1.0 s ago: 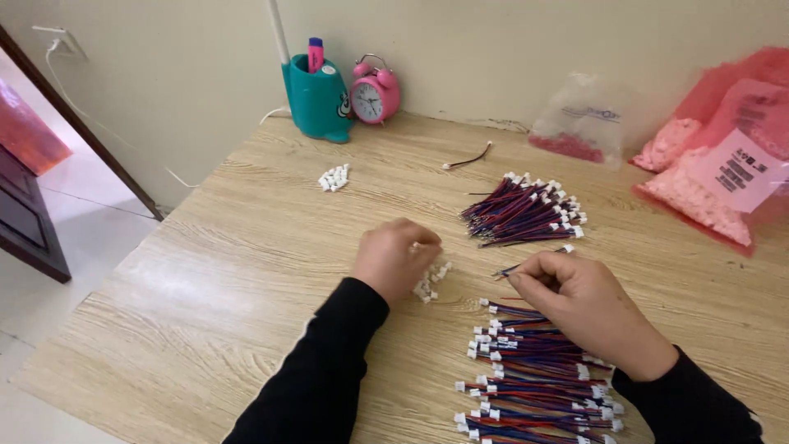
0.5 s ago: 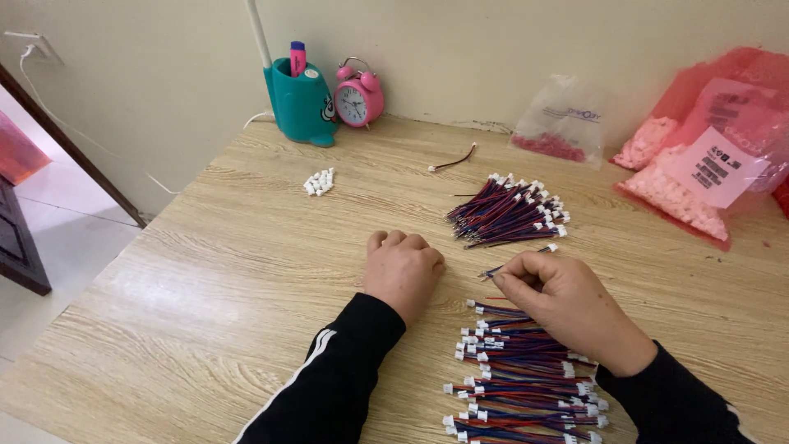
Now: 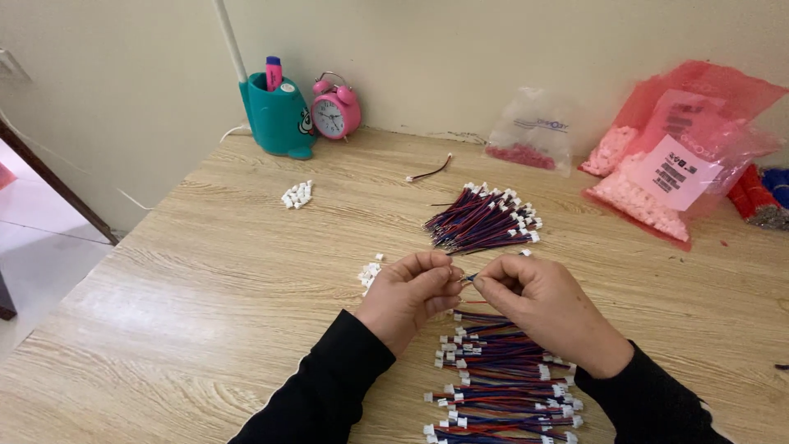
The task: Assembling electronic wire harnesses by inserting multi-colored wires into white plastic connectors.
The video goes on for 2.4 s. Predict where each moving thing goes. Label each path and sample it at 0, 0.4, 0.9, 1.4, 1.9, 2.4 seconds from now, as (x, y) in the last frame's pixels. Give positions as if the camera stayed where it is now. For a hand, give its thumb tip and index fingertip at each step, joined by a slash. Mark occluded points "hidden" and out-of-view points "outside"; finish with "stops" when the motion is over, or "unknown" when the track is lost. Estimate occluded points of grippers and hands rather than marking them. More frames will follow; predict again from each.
left hand: (449, 272)/(449, 262) (444, 265)/(449, 260) (450, 274)/(457, 264) (453, 282)/(460, 269) (457, 284)/(462, 271) (457, 286)/(462, 276)

